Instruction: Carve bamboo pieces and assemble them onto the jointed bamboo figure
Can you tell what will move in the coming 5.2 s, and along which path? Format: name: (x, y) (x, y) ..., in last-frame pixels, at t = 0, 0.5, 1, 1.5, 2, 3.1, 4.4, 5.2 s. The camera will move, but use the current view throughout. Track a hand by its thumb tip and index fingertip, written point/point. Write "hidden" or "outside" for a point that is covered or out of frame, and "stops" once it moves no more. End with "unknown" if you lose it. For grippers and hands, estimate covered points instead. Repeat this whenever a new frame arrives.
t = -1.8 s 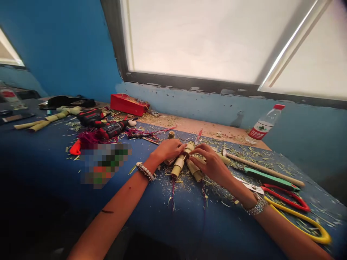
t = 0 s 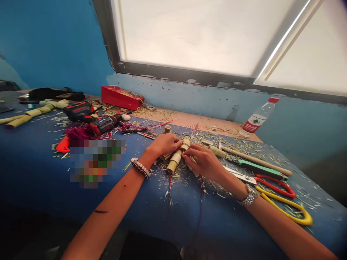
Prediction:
scissors with red and yellow handles: (257, 183) (257, 183) (257, 183) (257, 183) (257, 183) (257, 183) hidden (273, 168)
left hand: (183, 141)/(176, 148) (183, 142)/(176, 149) (185, 142)/(183, 140) (187, 145)/(186, 141) (186, 145)/(187, 141) (183, 140)/(183, 140) (186, 148)/(185, 146) (184, 158)/(185, 155)
right hand: (186, 155)/(183, 158) (183, 157)/(183, 159) (195, 159)/(180, 160) (191, 157)/(180, 162) (191, 159)/(178, 162) (201, 151)/(188, 153) unknown

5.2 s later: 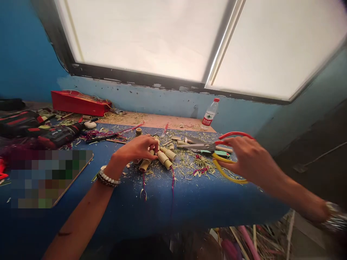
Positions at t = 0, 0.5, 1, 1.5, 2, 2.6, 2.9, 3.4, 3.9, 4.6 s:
scissors with red and yellow handles: (215, 149) (188, 157) (184, 157) (184, 157) (185, 155) (183, 157) (182, 157) (183, 157) (182, 160) (179, 156)
left hand: (154, 157)/(155, 154) (155, 155)/(151, 156) (159, 151)/(155, 153) (154, 144)/(158, 145) (147, 143)/(156, 145) (150, 142)/(156, 145) (150, 142)/(156, 145) (153, 140)/(155, 142) (154, 155)/(151, 154) (152, 153)/(151, 154)
right hand: (214, 157)/(221, 144) (189, 162)/(195, 153) (189, 159)/(191, 155) (189, 161)/(190, 156) (192, 155)/(190, 155) (185, 154)/(189, 156) (189, 151)/(190, 155) (192, 153)/(190, 156) (191, 158)/(190, 161) (181, 151)/(186, 153)

